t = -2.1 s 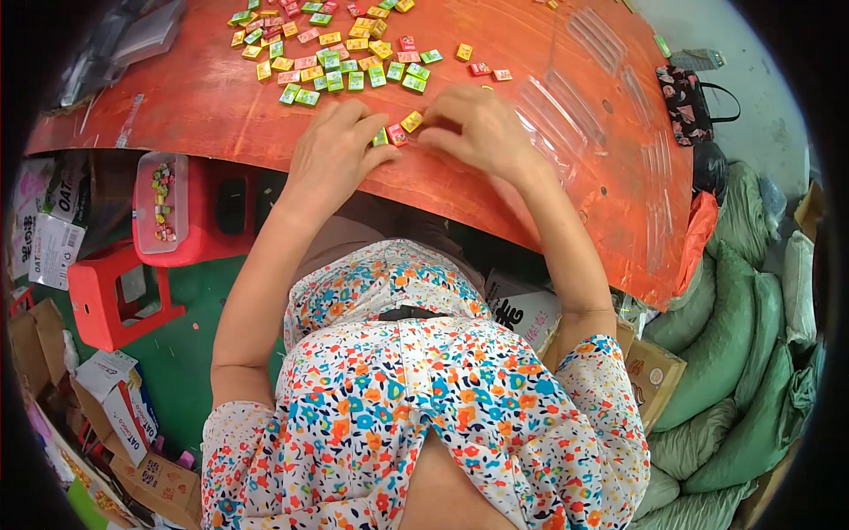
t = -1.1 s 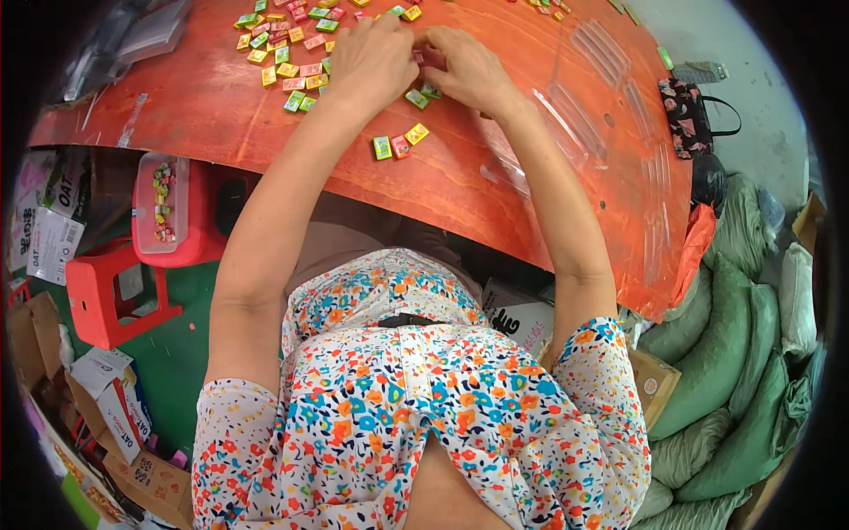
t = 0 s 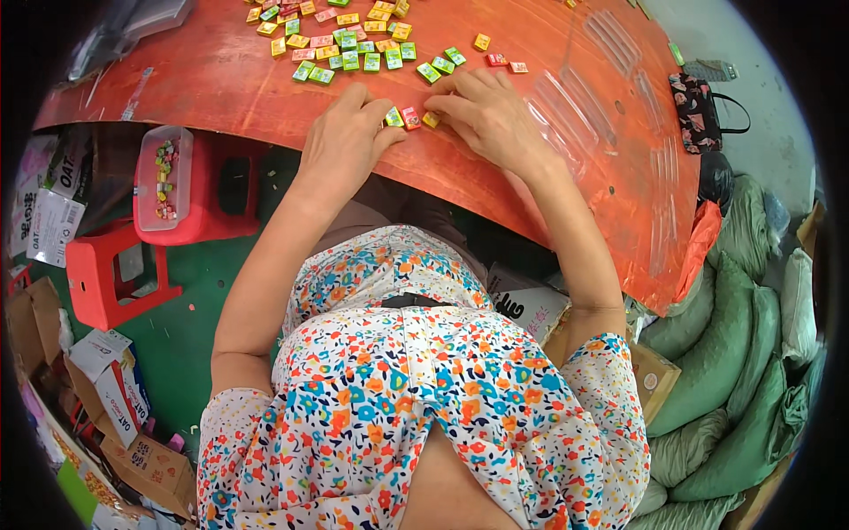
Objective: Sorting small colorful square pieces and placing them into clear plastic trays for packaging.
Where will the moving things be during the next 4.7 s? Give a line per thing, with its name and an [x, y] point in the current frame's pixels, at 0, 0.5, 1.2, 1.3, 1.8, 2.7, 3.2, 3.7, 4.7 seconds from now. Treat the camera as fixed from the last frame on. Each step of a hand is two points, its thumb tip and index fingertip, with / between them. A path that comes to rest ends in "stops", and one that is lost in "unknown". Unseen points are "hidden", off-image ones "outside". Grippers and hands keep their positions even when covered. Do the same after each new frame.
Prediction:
red square piece: [453, 83] [453, 89] [445, 119] stops
green square piece: hidden hidden [503, 85] [498, 87] [459, 117] stops
red square piece: [496, 60] [496, 60] [496, 60] [496, 60] [496, 60] [494, 61] [503, 58] [473, 115] hidden
yellow square piece: [482, 42] [482, 42] [482, 42] [482, 42] [482, 42] [482, 42] [482, 42] [482, 42] [487, 61]
left hand: [399, 138]/[384, 113] [419, 138]/[404, 111] [397, 135]/[387, 98] [391, 137]/[379, 101] [393, 144]/[386, 110] [382, 146]/[377, 109] [379, 145]/[375, 110] [391, 146]/[383, 108] [391, 144]/[386, 108]
right hand: [444, 117]/[432, 99] [464, 102]/[455, 76] [500, 89]/[501, 72] [494, 95]/[493, 77] [459, 127]/[452, 99] [494, 63]/[498, 51] [497, 66]/[494, 48] [478, 126]/[463, 98] [483, 76]/[476, 54]

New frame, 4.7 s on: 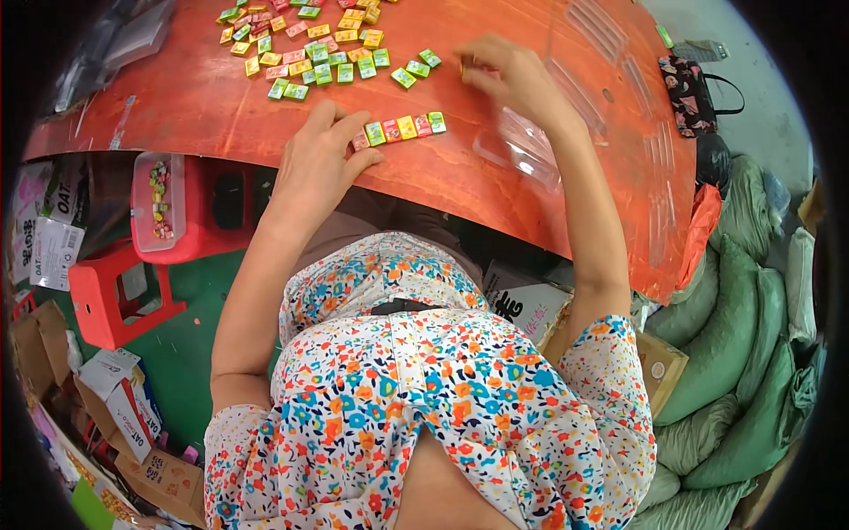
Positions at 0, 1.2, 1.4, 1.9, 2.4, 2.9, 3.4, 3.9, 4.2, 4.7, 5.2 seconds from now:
green square piece: [375, 132] [511, 151] [513, 154] [519, 163] stops
red square piece: [391, 130] [495, 152] [508, 156] [508, 155] [508, 155] [508, 155] [508, 155] [505, 162] hidden hidden hidden
yellow square piece: [407, 127] [518, 160] [520, 162] [519, 161] [519, 161] [519, 161] [519, 161] [521, 170] [536, 183] stops
pink square piece: [359, 139] hidden hidden [488, 144] hidden hidden hidden hidden hidden hidden hidden
red square piece: [422, 125] [526, 167] [529, 167] [529, 168] [529, 168] [529, 168] [529, 168] [528, 176] hidden hidden hidden
green square piece: [436, 122] [538, 173] [542, 173] [541, 175] [541, 175] [541, 175] [541, 175] [540, 183] hidden hidden hidden
yellow square piece: [466, 61] [549, 165] [560, 182] hidden hidden hidden [555, 187] hidden hidden hidden hidden
clear plastic tray: [515, 156] [515, 156] [515, 156] [521, 162] [526, 164] [533, 165] [542, 169] [538, 173] [544, 185] [528, 181] [506, 176]
left hand: [373, 154]/[365, 117] [498, 160]/[506, 139] [487, 165]/[500, 141] [489, 158]/[489, 134] [495, 165]/[488, 145] [492, 149]/[496, 136] [483, 164]/[496, 138] [485, 211]/[506, 162] [488, 212]/[506, 160] [342, 88]/[316, 43] [430, 91]/[396, 30]
right hand: [463, 76]/[455, 54] [536, 184]/[545, 162] [542, 185]/[554, 165] [548, 183]/[557, 165] [545, 192]/[553, 175] [540, 195]/[551, 177] [541, 197]/[554, 177] [535, 211]/[547, 182] [539, 166]/[543, 140] [351, 74]/[345, 35] outside

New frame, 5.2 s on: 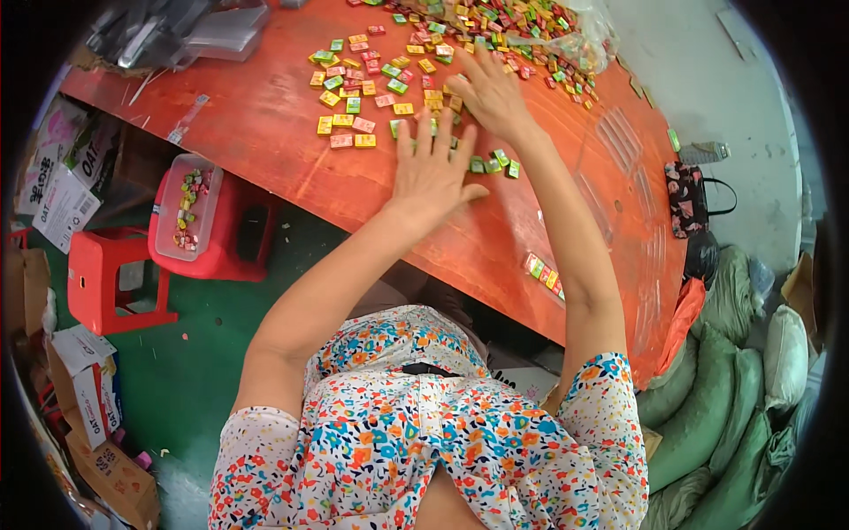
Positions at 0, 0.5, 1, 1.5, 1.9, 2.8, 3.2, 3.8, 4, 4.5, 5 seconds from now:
green square piece: hidden hidden hidden hidden hidden [353, 174] [388, 225] [399, 218] stops
yellow square piece: hidden hidden hidden hidden hidden hidden [439, 202] [438, 206] [434, 205] [424, 201] [420, 210]
red square piece: hidden hidden hidden hidden hidden hidden hidden [387, 185] [387, 185] [381, 193] [391, 215]
left hand: [477, 188]/[462, 126] [367, 184]/[321, 115] [410, 181]/[386, 115] [393, 149]/[358, 93] [441, 182]/[391, 126] [383, 115]/[356, 74] [402, 155]/[380, 112] [407, 227]/[393, 205] [397, 202]/[383, 183] [379, 197]/[377, 179] [376, 195]/[375, 171]
right hand: [445, 84]/[454, 51] [331, 124]/[323, 88] [449, 192]/[429, 136] [399, 106]/[391, 79] [438, 155]/[421, 102] [402, 98]/[403, 68] [468, 152]/[461, 118] [444, 211]/[443, 194] [445, 189]/[444, 169] [430, 206]/[421, 184] [418, 181]/[411, 157]

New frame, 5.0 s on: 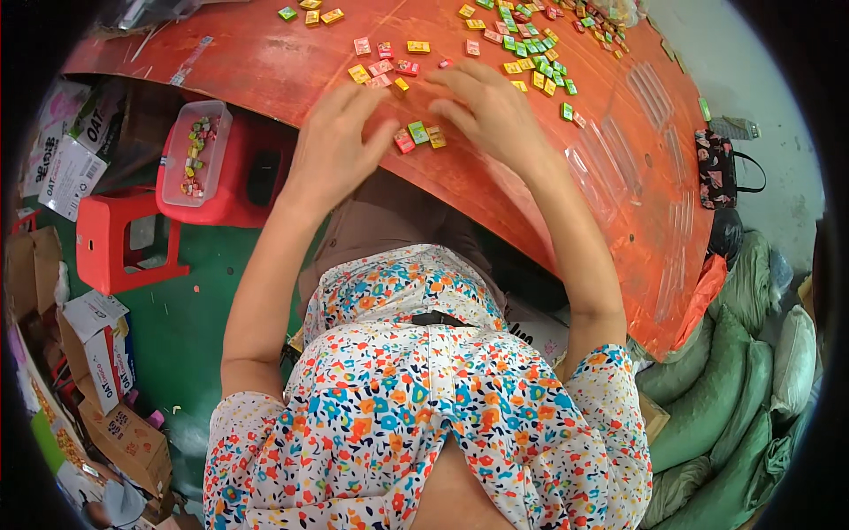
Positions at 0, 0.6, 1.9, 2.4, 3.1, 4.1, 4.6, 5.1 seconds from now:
green square piece: [418, 132] [418, 132] hidden hidden [419, 137] [537, 160] [579, 173] hidden
yellow square piece: [435, 136] [435, 136] [443, 136] [438, 135] [430, 135] [532, 163] [571, 178] [563, 172]
red square piece: [403, 140] [403, 140] hidden hidden [399, 142] [513, 151] [558, 158] hidden
red square piece: hidden [457, 125] [455, 135] [446, 136] [447, 134] [543, 170] [579, 187] hidden
yellow square piece: hidden hidden [474, 111] [463, 134] [462, 134] [552, 176] [585, 196] hidden
green square piece: hidden hidden [486, 95] [486, 95] [475, 138] [558, 183] [590, 205] hidden
left hand: [386, 118]/[385, 92] [371, 95]/[373, 79] [455, 154]/[442, 118] [446, 150]/[438, 126] [412, 164]/[404, 116] [538, 168]/[546, 148] [548, 169]/[564, 147] [528, 207]/[559, 149]
right hand: [433, 106]/[425, 81] [461, 129]/[454, 106] [488, 98]/[490, 77] [480, 137]/[476, 113] [471, 152]/[468, 116] [568, 189]/[577, 170] [577, 203]/[591, 187] [551, 218]/[576, 180]

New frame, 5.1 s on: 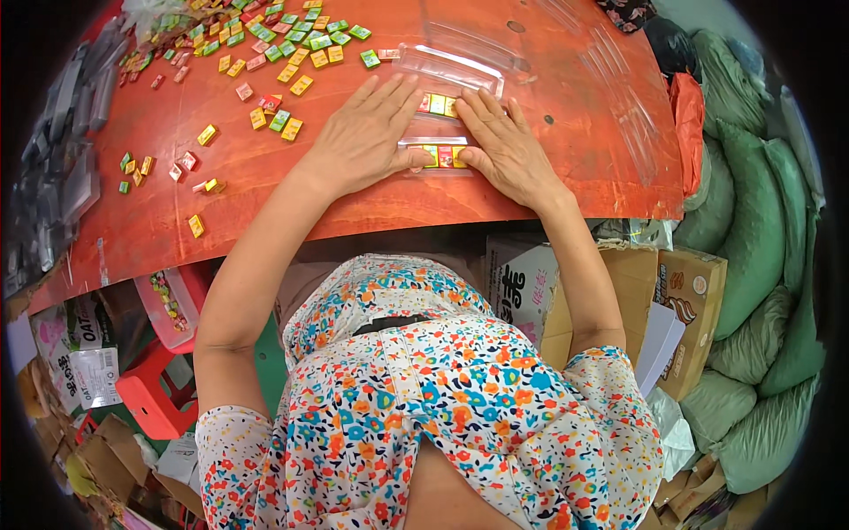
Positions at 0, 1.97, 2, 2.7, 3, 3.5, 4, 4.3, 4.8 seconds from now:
clear plastic tray: [442, 106] hidden hidden [469, 136] stops
pink square piece: hidden [262, 80] [262, 80] [270, 78] [254, 100] [290, 169] [288, 169] hidden hidden
yellow square piece: hidden hidden hidden hidden hidden [323, 73] [327, 73] [370, 81] [362, 119]
left hand: [426, 161]/[415, 86] [322, 172]/[306, 148] [325, 170]/[308, 147] [269, 81]/[260, 74] [257, 105]/[248, 104] [299, 176]/[284, 167] [301, 182]/[276, 158] [330, 158]/[300, 128] [325, 161]/[292, 128]
right hand: [456, 155]/[457, 100] [352, 131]/[330, 115] [352, 137]/[329, 121] [297, 41]/[295, 30] [281, 53]/[273, 43] [352, 112]/[352, 97] [325, 74]/[335, 57] [371, 87]/[362, 70] [369, 129]/[349, 107]

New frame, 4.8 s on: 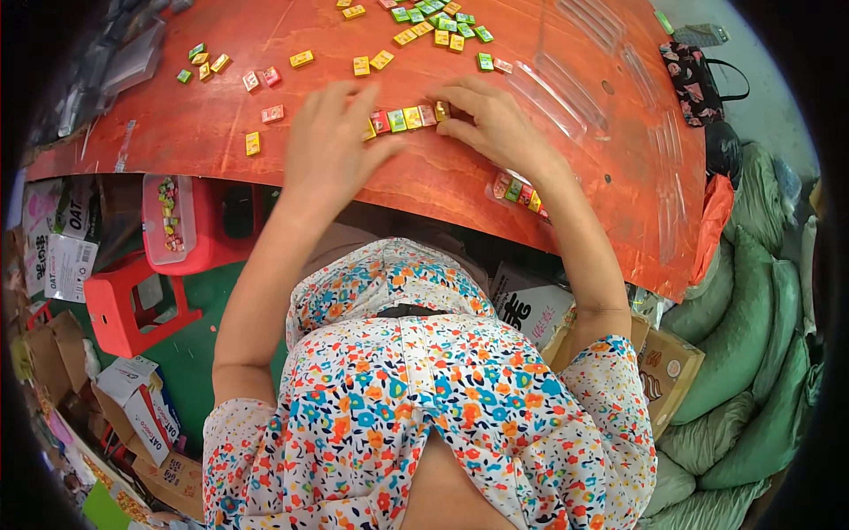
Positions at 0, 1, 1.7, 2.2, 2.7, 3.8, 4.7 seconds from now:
clear plastic tray: [547, 102] [547, 102] [544, 108] [547, 148] [546, 144] hidden hidden
clear plastic tray: [570, 90] [570, 90] [570, 90] [570, 90] [565, 89] [509, 93] [509, 93]
yellow square piece: [369, 130] [525, 83] [524, 90] [530, 136] [530, 136] hidden hidden
red square piece: [381, 122] [535, 91] [539, 120] [542, 141] [542, 141] hidden hidden
green square piece: [397, 121] [545, 99] [550, 127] [553, 147] [553, 147] hidden hidden
yellow square piece: [413, 118] [554, 108] [560, 134] [563, 152] [563, 152] hidden hidden
pink square piece: [427, 115] [560, 114] [567, 138] [571, 157] [571, 157] hidden hidden
yellow square piece: [442, 111] [570, 122] [576, 145] [580, 162] [580, 162] hidden hidden
left hand: [392, 136]/[374, 92] [513, 90]/[519, 74] [500, 127]/[511, 76] [505, 156]/[510, 113] [506, 192]/[513, 136] [333, 115]/[281, 65] [306, 94]/[300, 73]
right hand: [443, 123]/[432, 96] [548, 121]/[557, 103] [523, 138]/[538, 99] [592, 143]/[578, 124] [563, 105]/[560, 87] [345, 88]/[328, 58] [332, 70]/[335, 48]

